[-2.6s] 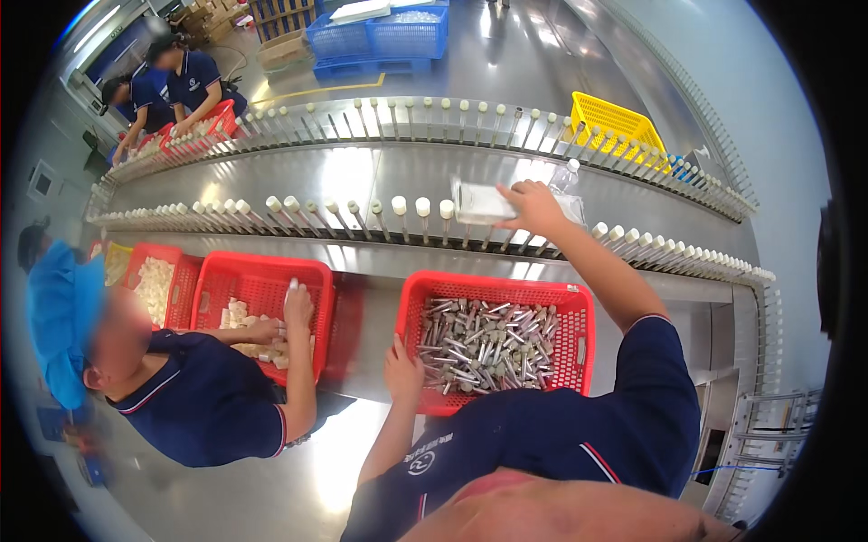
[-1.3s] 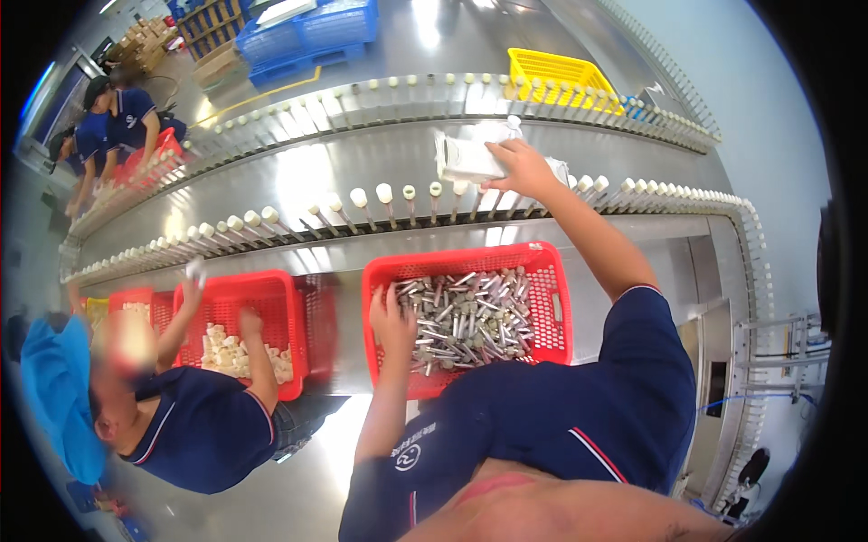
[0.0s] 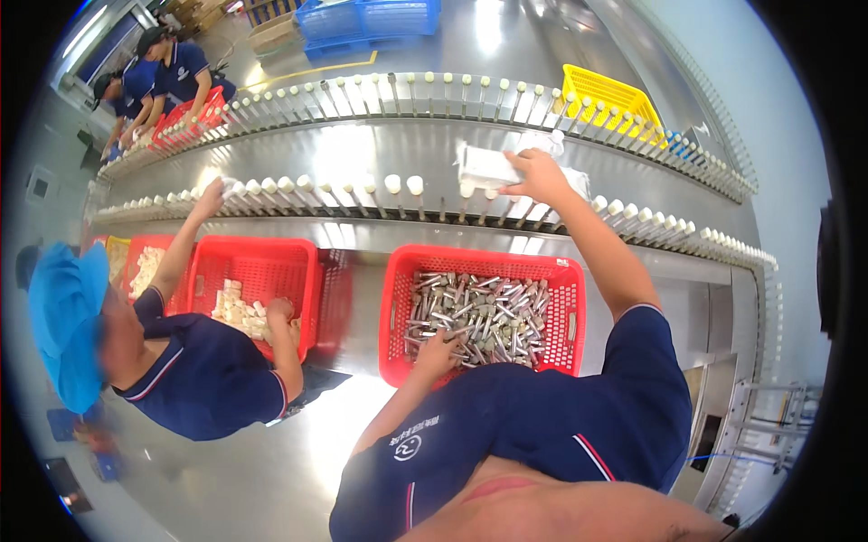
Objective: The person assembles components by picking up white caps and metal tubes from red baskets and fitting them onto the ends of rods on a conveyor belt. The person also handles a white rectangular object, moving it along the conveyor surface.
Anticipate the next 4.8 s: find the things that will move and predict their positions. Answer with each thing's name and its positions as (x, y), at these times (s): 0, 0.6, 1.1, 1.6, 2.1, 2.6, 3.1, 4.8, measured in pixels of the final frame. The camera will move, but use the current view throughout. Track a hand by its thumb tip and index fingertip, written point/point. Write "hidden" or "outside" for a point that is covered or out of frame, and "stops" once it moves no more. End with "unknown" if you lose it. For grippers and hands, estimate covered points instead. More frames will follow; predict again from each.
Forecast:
white rectangular block: (491, 167) (468, 161) (464, 174) (476, 161) (474, 172) (470, 155) (455, 177) (462, 160)
left hand: (456, 357)/(455, 342) (419, 368)/(414, 367) (421, 365)/(420, 362) (423, 363)/(421, 360) (420, 366)/(415, 363) (420, 363)/(418, 361) (419, 365)/(415, 361) (391, 343)/(389, 339)
right hand: (502, 193)/(505, 153) (482, 186)/(483, 145) (478, 197)/(479, 156) (485, 189)/(487, 148) (490, 192)/(487, 152) (484, 186)/(483, 147) (478, 197)/(473, 159) (470, 186)/(475, 146)

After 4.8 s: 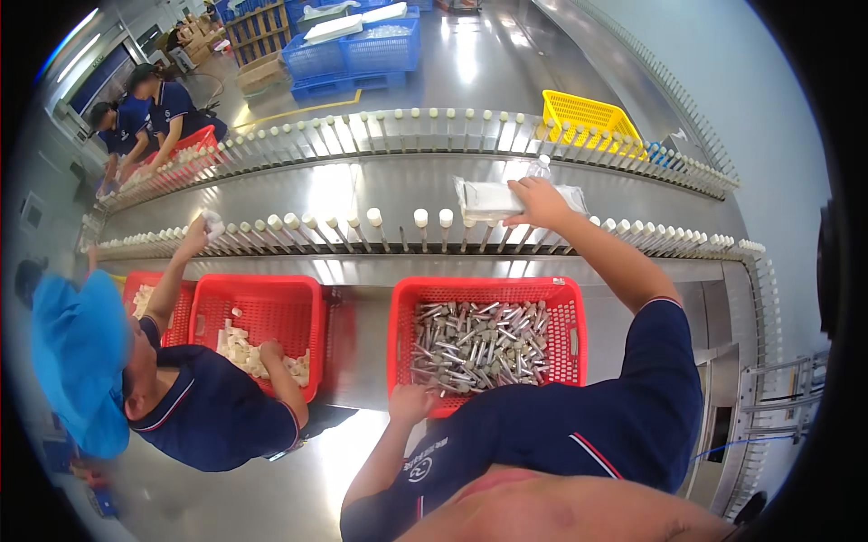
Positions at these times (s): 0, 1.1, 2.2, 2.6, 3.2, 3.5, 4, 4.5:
white rectangular block: (492, 201) (470, 189) (463, 199) (481, 185) (440, 201) (452, 197) (428, 195) (433, 200)
left hand: (431, 397)/(428, 392) (426, 386)/(426, 381) (425, 221)/(423, 218) (443, 363)/(443, 352) (403, 271)/(397, 263) (411, 216)/(410, 217) (447, 379)/(446, 371) (422, 384)/(420, 383)
right hand: (504, 228)/(504, 185) (482, 217)/(487, 179) (481, 222)/(484, 184) (491, 213)/(497, 174) (458, 222)/(462, 183) (467, 218)/(472, 180) (446, 215)/(448, 176) (450, 221)/(453, 183)

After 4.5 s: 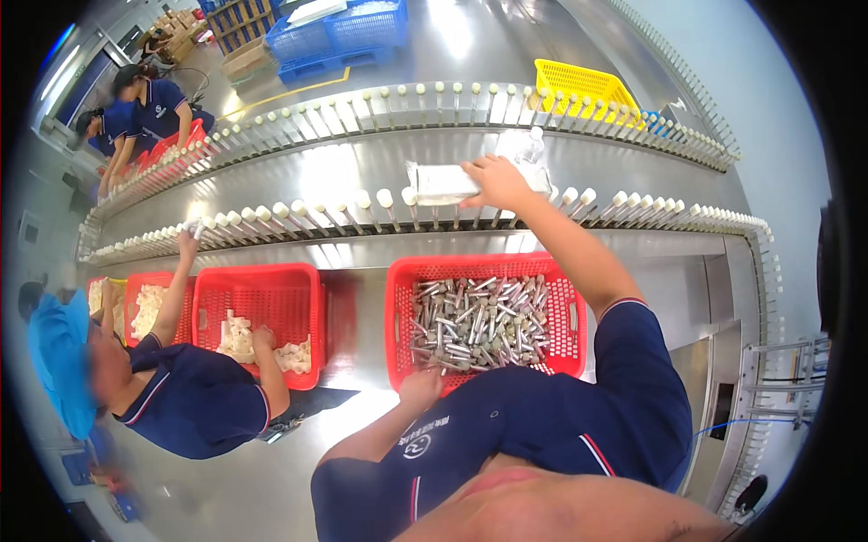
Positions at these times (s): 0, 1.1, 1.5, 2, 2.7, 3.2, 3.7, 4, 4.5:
white rectangular block: (446, 183) (479, 162) (491, 152) (494, 169) (494, 163) (494, 149) (487, 157) (489, 155) (491, 148)
left hand: (438, 378)/(435, 376) (423, 376)/(420, 372) (424, 373)/(419, 371) (426, 370)/(420, 370) (426, 368)/(420, 370) (426, 369)/(418, 371) (422, 369)/(415, 370) (422, 368)/(416, 364) (413, 372)/(407, 372)
right hand: (465, 206)/(466, 165) (494, 186)/(496, 151) (506, 179)/(507, 143) (511, 189)/(509, 154) (510, 185)/(509, 128) (506, 178)/(513, 119) (503, 179)/(501, 121) stops

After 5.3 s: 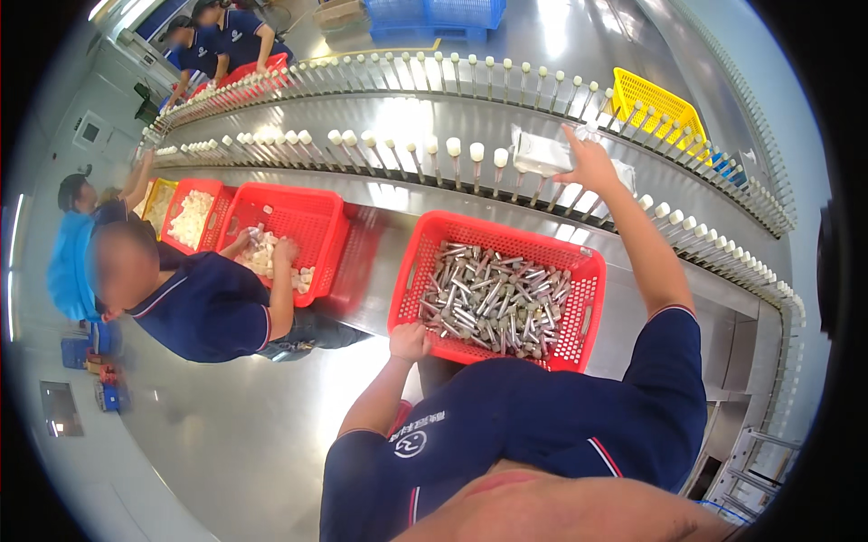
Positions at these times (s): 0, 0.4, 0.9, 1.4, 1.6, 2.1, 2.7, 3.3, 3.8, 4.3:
white rectangular block: (545, 154) (546, 150) (543, 153) (550, 158) (544, 156) (545, 146) (550, 142) (531, 142) (519, 151) (517, 154)
left hand: (426, 337)/(420, 337) (425, 336)/(420, 335) (424, 336)/(420, 336) (425, 336)/(419, 335) (426, 336)/(421, 335) (425, 336)/(420, 334) (424, 333)/(419, 331) (420, 332)/(414, 332) (417, 331)/(411, 331) (412, 284)/(407, 258)
right hand: (556, 180)/(563, 123) (555, 175)/(563, 118) (555, 179)/(565, 124) (561, 184)/(570, 132) (560, 183)/(568, 131) (556, 176)/(564, 123) (561, 171)/(569, 119) (546, 171)/(547, 119) (539, 175)/(541, 123) (533, 180)/(541, 131)

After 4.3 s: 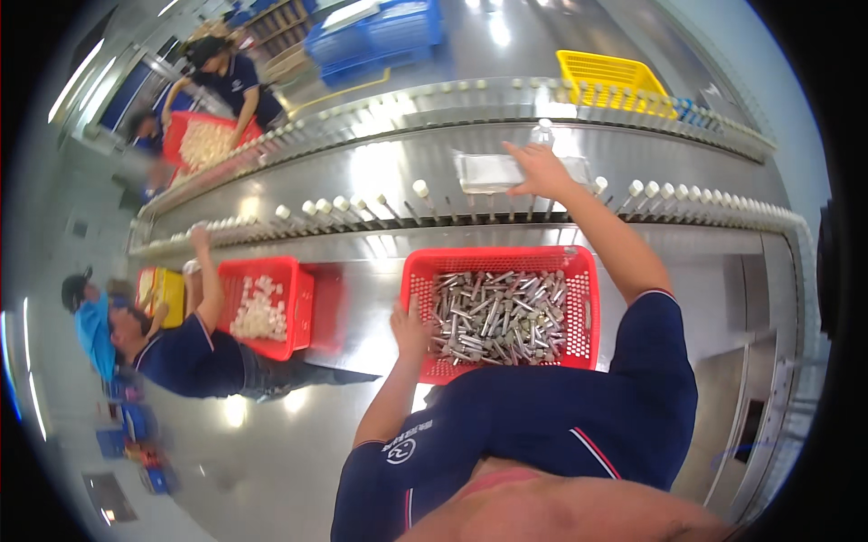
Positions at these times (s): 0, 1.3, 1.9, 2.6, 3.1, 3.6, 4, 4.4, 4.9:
white rectangular block: (492, 172) (510, 168) (563, 172) (525, 145) (498, 156) (479, 170) (475, 171) (479, 174) (482, 170)
left hand: (425, 320)/(414, 297) (444, 272)/(421, 251) (522, 198)/(539, 152) (486, 178)/(498, 132) (468, 186)/(478, 143) (449, 197)/(459, 154) stops
right hand: (514, 193)/(509, 142) (530, 195)/(525, 154) (583, 289)/(588, 258) (583, 331)/(595, 319) stops

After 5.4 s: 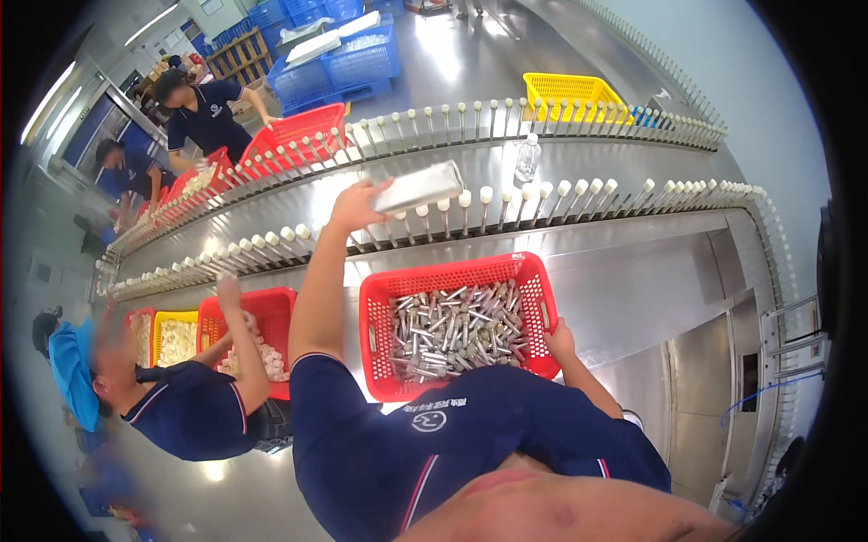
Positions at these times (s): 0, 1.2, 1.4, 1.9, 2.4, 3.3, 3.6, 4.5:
white rectangular block: (418, 187) (434, 194) (434, 193) (435, 201) (443, 194) (435, 184) (433, 185) (431, 175)
left hand: (386, 219)/(391, 180) (401, 222)/(412, 186) (401, 221)/(411, 185) (405, 224)/(415, 189) (409, 219)/(419, 184) (402, 214)/(411, 177) (401, 217)/(411, 180) (397, 209)/(406, 171)

